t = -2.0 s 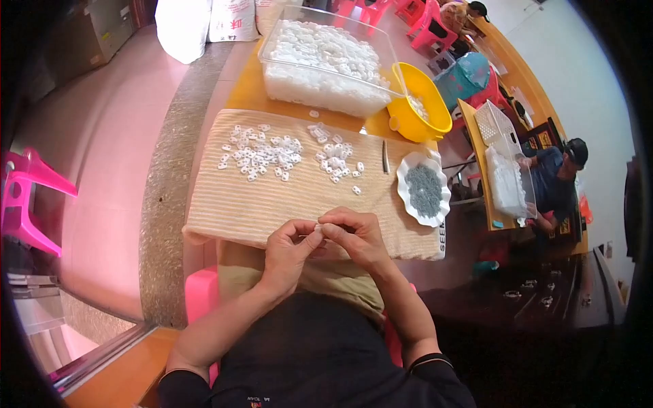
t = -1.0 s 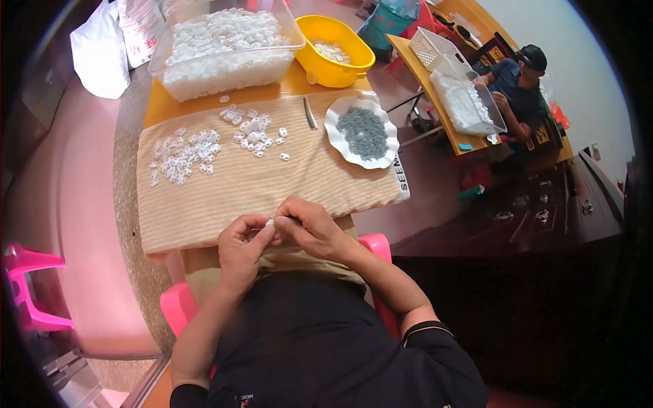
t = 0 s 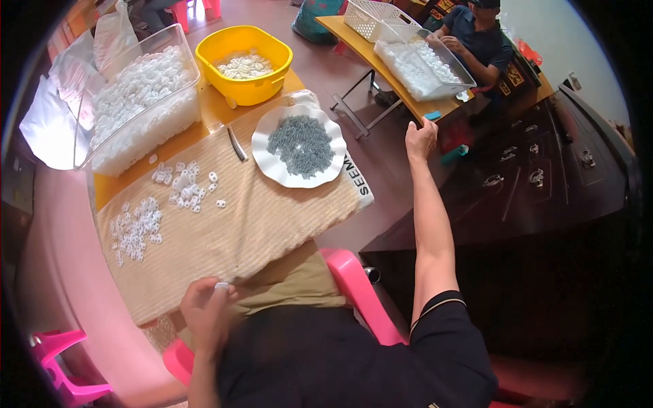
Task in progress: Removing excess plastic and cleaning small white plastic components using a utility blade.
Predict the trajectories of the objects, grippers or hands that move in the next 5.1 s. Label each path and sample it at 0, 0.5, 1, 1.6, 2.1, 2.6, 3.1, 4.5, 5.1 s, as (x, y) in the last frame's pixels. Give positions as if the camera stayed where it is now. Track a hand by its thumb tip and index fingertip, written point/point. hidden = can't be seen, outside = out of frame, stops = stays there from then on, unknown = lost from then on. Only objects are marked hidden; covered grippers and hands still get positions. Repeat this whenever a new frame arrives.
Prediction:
blue folding utility knife: (432, 116) (434, 116) (427, 117) (211, 298) (213, 293) (220, 295) (216, 297) (249, 294) (248, 303)
small white plastic component: (221, 286) (230, 283) (242, 279) hidden hidden hidden hidden (242, 307) (243, 305)
left hand: (220, 287)/(216, 280) (229, 284)/(227, 278) (235, 282)/(237, 273) (238, 279)/(247, 273) (235, 281)/(242, 281) (239, 282)/(244, 287) (233, 286)/(237, 290) (259, 300)/(255, 303) (261, 301)/(258, 301)
right hand: (412, 120)/(423, 115) (421, 121)/(427, 120) (437, 121)/(434, 122) (263, 284)/(256, 284) (261, 286)/(253, 285) (259, 296)/(256, 288) (260, 283)/(253, 271) (268, 280)/(262, 268) (258, 288)/(255, 283)

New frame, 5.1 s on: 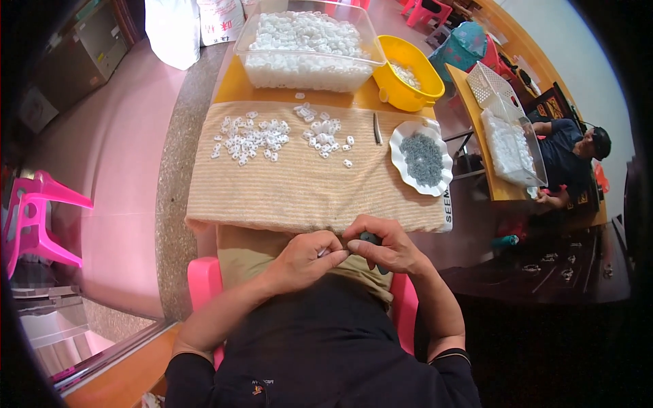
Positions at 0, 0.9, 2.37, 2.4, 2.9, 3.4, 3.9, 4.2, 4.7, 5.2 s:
blue folding utility knife: (368, 239) (366, 207) (353, 217) (352, 217) (351, 217) (351, 218) (350, 219) (349, 219) (355, 209) (357, 199)
small white plastic component: (322, 252) (301, 216) (318, 211) (318, 211) (317, 212) (316, 211) (318, 213) (317, 212) (323, 194) (327, 184)
left hand: (344, 255)/(337, 256) (299, 208)/(302, 198) (312, 215)/(315, 207) (312, 215)/(315, 207) (311, 215)/(311, 208) (306, 214)/(311, 208) (309, 216)/(313, 210) (310, 216)/(313, 208) (317, 198)/(321, 194) (322, 186)/(332, 192)
right hand: (350, 243)/(347, 239) (367, 208)/(368, 199) (347, 214)/(348, 217) (347, 214)/(347, 217) (347, 217)/(347, 217) (345, 214)/(345, 218) (344, 218)/(343, 218) (342, 217)/(341, 220) (349, 207)/(348, 205) (353, 198)/(350, 198)

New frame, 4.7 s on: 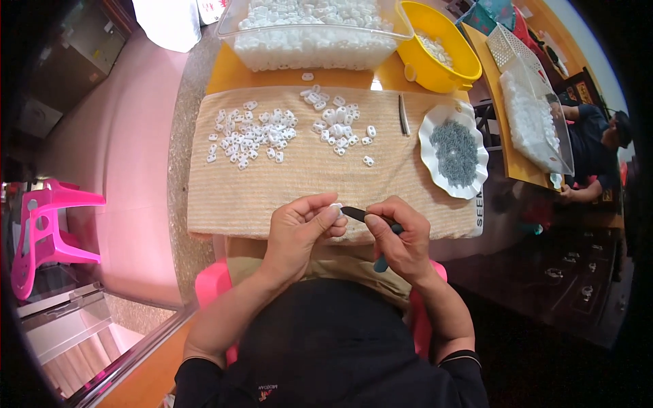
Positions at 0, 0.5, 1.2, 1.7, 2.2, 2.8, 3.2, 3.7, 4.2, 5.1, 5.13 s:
blue folding utility knife: (375, 219) (378, 209) (353, 196) (367, 180) (391, 177) stops
small white plastic component: (337, 208) (341, 197) (340, 174) (345, 175) (354, 174) (348, 176) stops
small white plastic component: hidden hidden hidden hidden hidden hidden hidden (337, 135) (341, 141) (349, 145) (350, 145)
left hand: (331, 208)/(336, 200) (337, 195)/(349, 198) (331, 173)/(343, 176) (336, 175)/(344, 177) (349, 178)/(347, 174) (330, 137)/(325, 127) (335, 139)/(331, 127) (333, 141)/(328, 130) (336, 147)/(330, 139) (343, 150)/(341, 139) (343, 150)/(340, 140)
right hand: (369, 218)/(368, 214) (373, 208)/(369, 207) (359, 205)/(359, 194) (372, 188)/(375, 180) (393, 180)/(397, 175) (397, 182)/(399, 179) stops

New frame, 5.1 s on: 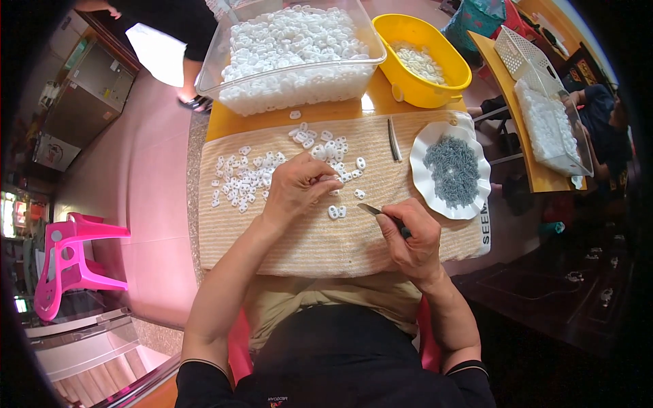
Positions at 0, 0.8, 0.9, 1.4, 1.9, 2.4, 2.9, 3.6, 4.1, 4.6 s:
small white plastic component: (340, 181) (350, 200) stops
small white plastic component: hidden (328, 178) (330, 181) (334, 200) (333, 205) (335, 188) stops
left hand: (336, 184)/(332, 175) (326, 185)/(326, 175) (327, 188)/(326, 181) (330, 204)/(335, 193) (328, 206)/(332, 197) (332, 192)/(332, 183) (322, 135)/(322, 127) (310, 140)/(309, 131) (325, 141)/(329, 133) (329, 144)/(330, 136)

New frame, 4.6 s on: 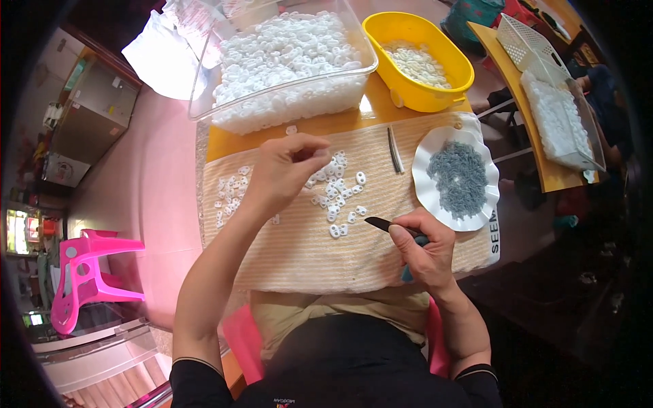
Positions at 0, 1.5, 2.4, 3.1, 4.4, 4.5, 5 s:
blue folding utility knife: (394, 228) (387, 232) (383, 236) (378, 237) (384, 221) (387, 220) (384, 226)
small white plastic component: (328, 153) (351, 222) (349, 228) (351, 222) stops
left hand: (327, 161)/(327, 152) (347, 225)/(349, 214) (345, 231)/(347, 220) (348, 224)/(362, 224) (327, 197)/(325, 186) (311, 178)/(309, 169) (314, 148)/(315, 138)
right hand: (395, 229)/(395, 226) (384, 231)/(385, 229) (381, 238)/(381, 237) (377, 239)/(378, 234) (386, 226)/(388, 219) (389, 225)/(391, 219) (389, 229)/(391, 224)

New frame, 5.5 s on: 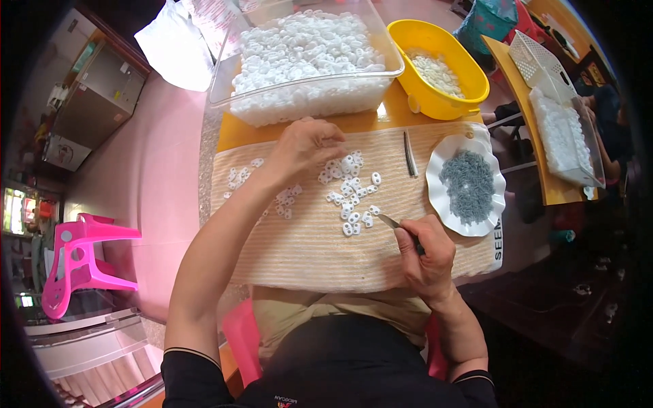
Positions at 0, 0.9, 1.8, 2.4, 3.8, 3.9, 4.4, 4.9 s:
blue folding utility knife: (399, 227) (397, 228) (398, 227) (397, 233) (376, 255) stops
small white plastic component: hidden (334, 146) (319, 260) (320, 266) (336, 250) (337, 250) (343, 252) (343, 253)
left hand: (335, 153)/(336, 143) (325, 163)/(329, 154) (267, 232)/(264, 227) (321, 270)/(317, 260) (335, 254)/(336, 239) (336, 255)/(338, 239) (342, 259)/(344, 241) (340, 259)/(343, 244)
right hand: (402, 230)/(405, 226) (400, 232)/(403, 226) (402, 230)/(404, 225) (399, 234)/(401, 229) (377, 255)/(379, 249) stops

